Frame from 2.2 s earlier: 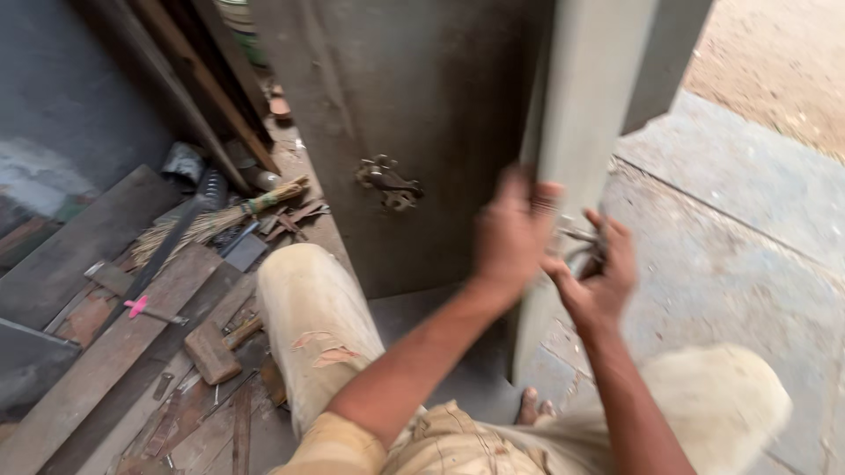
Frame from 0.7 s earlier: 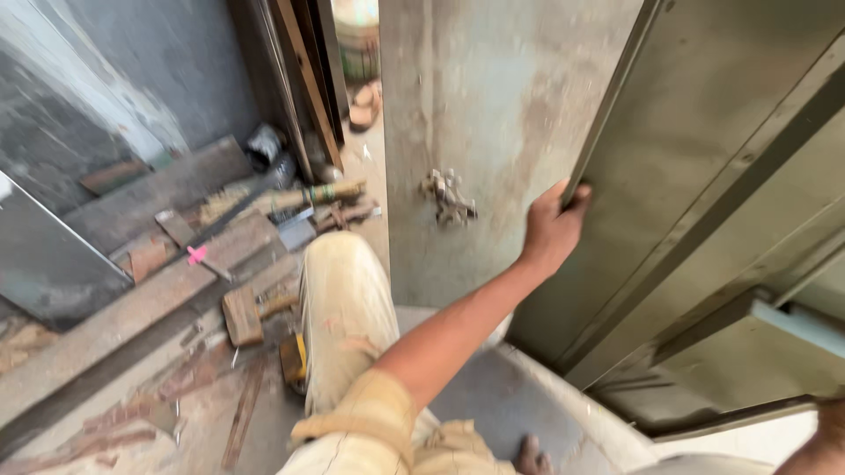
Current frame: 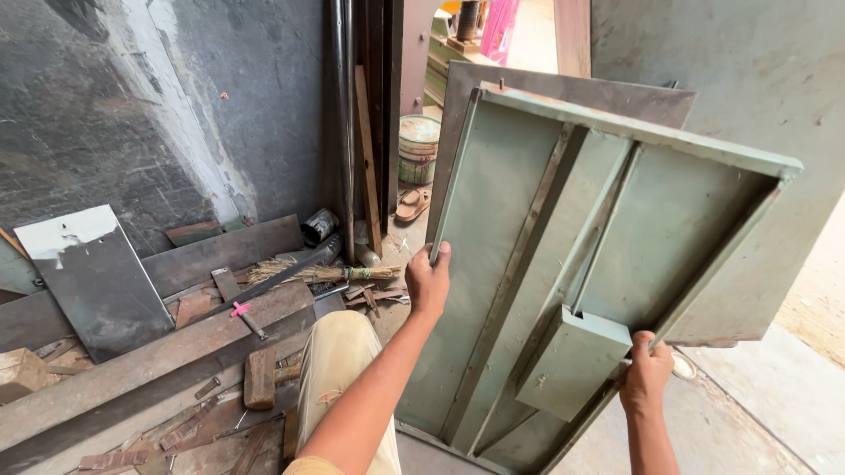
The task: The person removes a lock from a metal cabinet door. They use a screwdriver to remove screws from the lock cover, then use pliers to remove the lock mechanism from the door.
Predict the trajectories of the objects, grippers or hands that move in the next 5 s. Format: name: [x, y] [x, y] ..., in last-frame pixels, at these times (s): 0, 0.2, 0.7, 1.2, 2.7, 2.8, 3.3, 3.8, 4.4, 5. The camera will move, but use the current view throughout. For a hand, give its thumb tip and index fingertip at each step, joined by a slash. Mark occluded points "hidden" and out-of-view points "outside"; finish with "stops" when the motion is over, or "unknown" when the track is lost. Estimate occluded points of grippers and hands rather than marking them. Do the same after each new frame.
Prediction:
green metal cabinet door: [554, 270] [554, 272] [524, 282] stops
gray-handled screwdriver: hidden [652, 342] [694, 372] [684, 395] [506, 361] [496, 358] [487, 337] [494, 341] stops
left hand: [448, 242]/[443, 254] [447, 239]/[442, 244] [441, 246]/[425, 236] [527, 334]/[530, 331] [515, 378]/[520, 371] [499, 363]/[507, 362] [470, 340]/[487, 334] [476, 345]/[493, 337] [478, 340]/[490, 334] [492, 339]/[489, 339]
right hand: [656, 325]/[636, 337] [671, 326]/[638, 325] [665, 382]/[680, 359] [678, 401]/[670, 392] [520, 382]/[518, 368] [516, 383]/[514, 369] [576, 369]/[606, 361] stops

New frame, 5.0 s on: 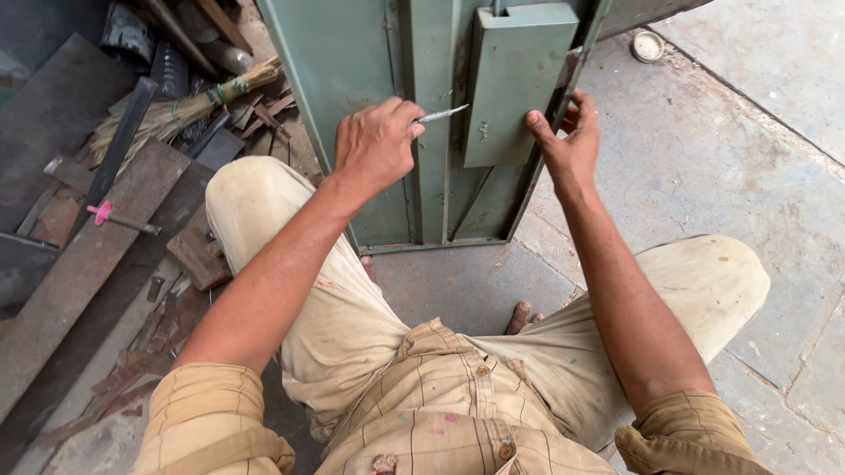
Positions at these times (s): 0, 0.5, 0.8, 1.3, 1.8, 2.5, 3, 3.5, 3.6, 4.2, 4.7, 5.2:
gray-handled screwdriver: [424, 119] [413, 120] [411, 117] [418, 115] [438, 111] [461, 101] [460, 109] [457, 107] [459, 105] [459, 100] [454, 125] [657, 55]
left hand: [417, 121]/[414, 121] [420, 131]/[415, 115] [407, 112]/[404, 121] [413, 112]/[399, 113] [445, 115]/[430, 106] [466, 106]/[461, 86] [464, 109]/[453, 107] [463, 105]/[453, 100] [463, 106]/[452, 101] [457, 99]/[449, 97] [442, 74]/[465, 103] [537, 65]/[539, 28]
right hand: [527, 113]/[564, 88] [524, 113]/[569, 88] [527, 116]/[567, 90] [527, 119]/[565, 88] [524, 114]/[564, 87] [550, 98]/[575, 80] [546, 106]/[548, 103] [537, 104]/[538, 107] [537, 102]/[538, 104] [541, 103]/[545, 101] [476, 148]/[466, 135] [717, 40]/[700, 43]

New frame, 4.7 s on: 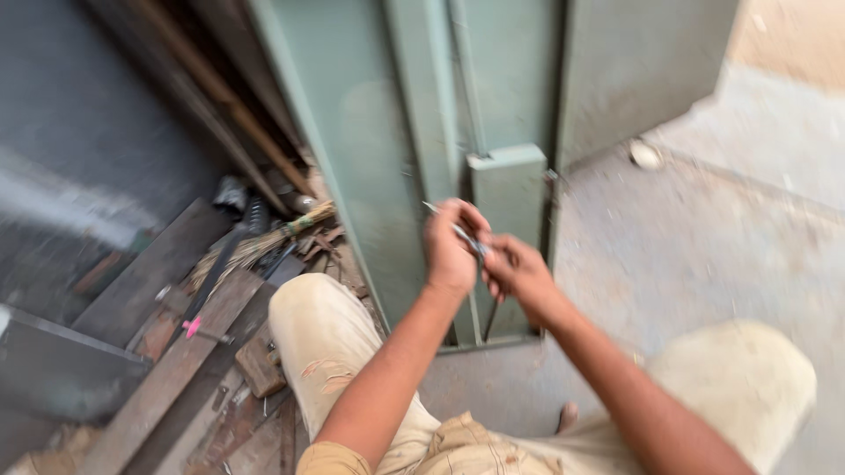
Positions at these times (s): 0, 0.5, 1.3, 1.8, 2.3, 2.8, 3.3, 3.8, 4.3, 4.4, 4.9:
gray-handled screwdriver: [467, 239] [628, 169] [604, 163] [600, 164] [596, 163] [586, 166] [586, 161] [595, 163] [593, 165] [593, 166] [589, 158]
left hand: [452, 203]/[474, 222] [526, 188]/[521, 163] [552, 185]/[555, 165] [552, 184]/[551, 162] [552, 184]/[553, 161] [552, 186]/[553, 161] [555, 185]/[557, 161] [543, 185]/[565, 160] [541, 185]/[564, 164] [540, 185]/[563, 165] [539, 184]/[558, 161]
right hand: [487, 255]/[480, 245] [672, 153]/[662, 156] [640, 144]/[633, 144] [645, 148]/[636, 135] [654, 144]/[646, 149] [644, 143]/[640, 147] [650, 151]/[634, 142] [664, 148]/[645, 152] [663, 150]/[645, 149] [661, 153]/[643, 151] [654, 148]/[640, 148]

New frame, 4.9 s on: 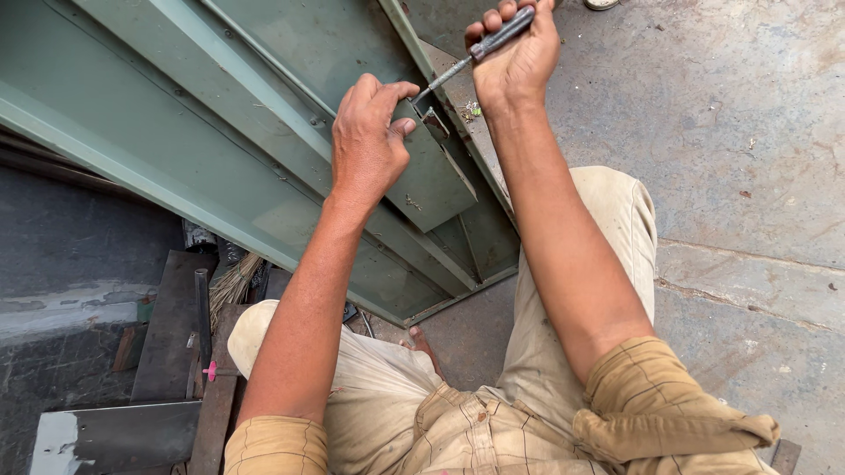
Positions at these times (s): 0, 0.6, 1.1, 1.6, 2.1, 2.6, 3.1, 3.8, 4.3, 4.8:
gray-handled screwdriver: [475, 54] [476, 59] [476, 56] [476, 58] [477, 59] [475, 61] [469, 62] [527, 89] [540, 108] [506, 77]
left hand: [410, 125]/[412, 89] [410, 126]/[412, 91] [409, 126]/[412, 91] [409, 126]/[411, 93] [410, 126]/[411, 93] [411, 128]/[412, 95] [416, 109]/[412, 91] [410, 98]/[411, 99] [414, 102]/[407, 107] [390, 123]/[429, 97]
right hand: [548, 3]/[526, 13] [557, 7]/[524, 11] [556, 1]/[524, 8] [554, 8]/[520, 12] outside/[527, 5] outside/[521, 16] outside/[516, 16] outside/[557, 23] [559, 54]/[556, 58] [549, 39]/[548, 42]

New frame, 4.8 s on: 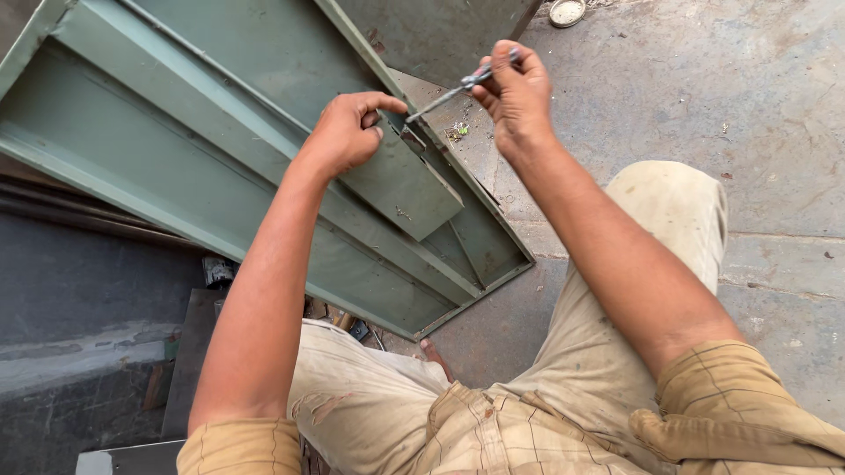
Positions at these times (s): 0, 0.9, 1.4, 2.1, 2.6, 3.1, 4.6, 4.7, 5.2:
gray-handled screwdriver: [467, 84] [448, 75] [449, 80] [446, 80] [443, 78] [445, 76] stops
left hand: [367, 135]/[399, 110] [367, 136]/[395, 109] [368, 134]/[397, 111] [367, 138]/[394, 113] [366, 137]/[393, 109] [364, 136]/[393, 108] [368, 130]/[382, 112] [367, 131]/[381, 113] [379, 123]/[384, 110]
right hand: [499, 46]/[501, 49] [485, 46]/[480, 25] [484, 55]/[480, 29] [490, 42]/[478, 31] [491, 40]/[483, 32] [496, 36]/[485, 28] [496, 38]/[490, 23] [498, 39]/[489, 23] [495, 26]/[490, 14]

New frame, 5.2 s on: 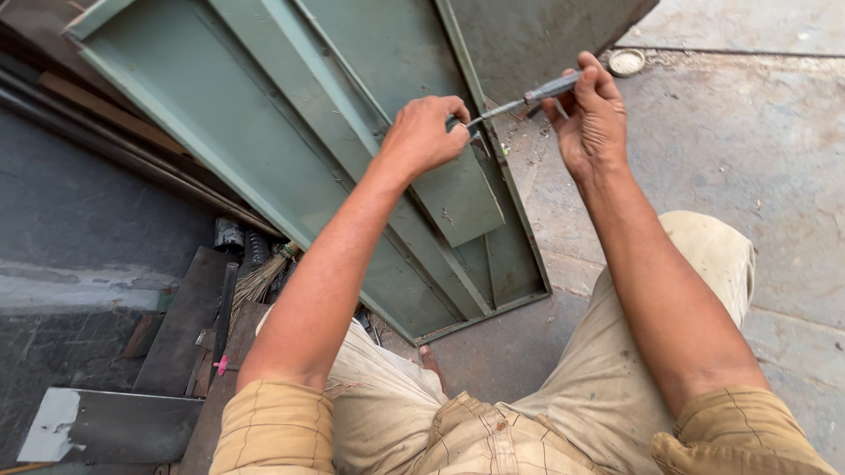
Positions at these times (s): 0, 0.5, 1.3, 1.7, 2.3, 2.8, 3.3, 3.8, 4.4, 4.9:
gray-handled screwdriver: [528, 99] [531, 95] [557, 162] [549, 175] [552, 181] [550, 185] [551, 188] [553, 189] [550, 186] [552, 193]
left hand: [457, 132]/[462, 121] [456, 130]/[463, 125] [465, 128]/[465, 123] [460, 131]/[463, 129] [456, 131]/[461, 127] [457, 135]/[464, 125] [450, 135]/[455, 129] [458, 129]/[461, 131] [493, 212]/[495, 215] [516, 178]/[526, 183]
right hand: [589, 68]/[585, 56] [589, 66]/[585, 52] [585, 124]/[593, 122] [577, 142]/[582, 146] [580, 147]/[585, 161] [581, 150]/[577, 163] [579, 153]/[575, 163] [578, 158]/[577, 166] [578, 163]/[578, 163] [573, 175]/[576, 184]

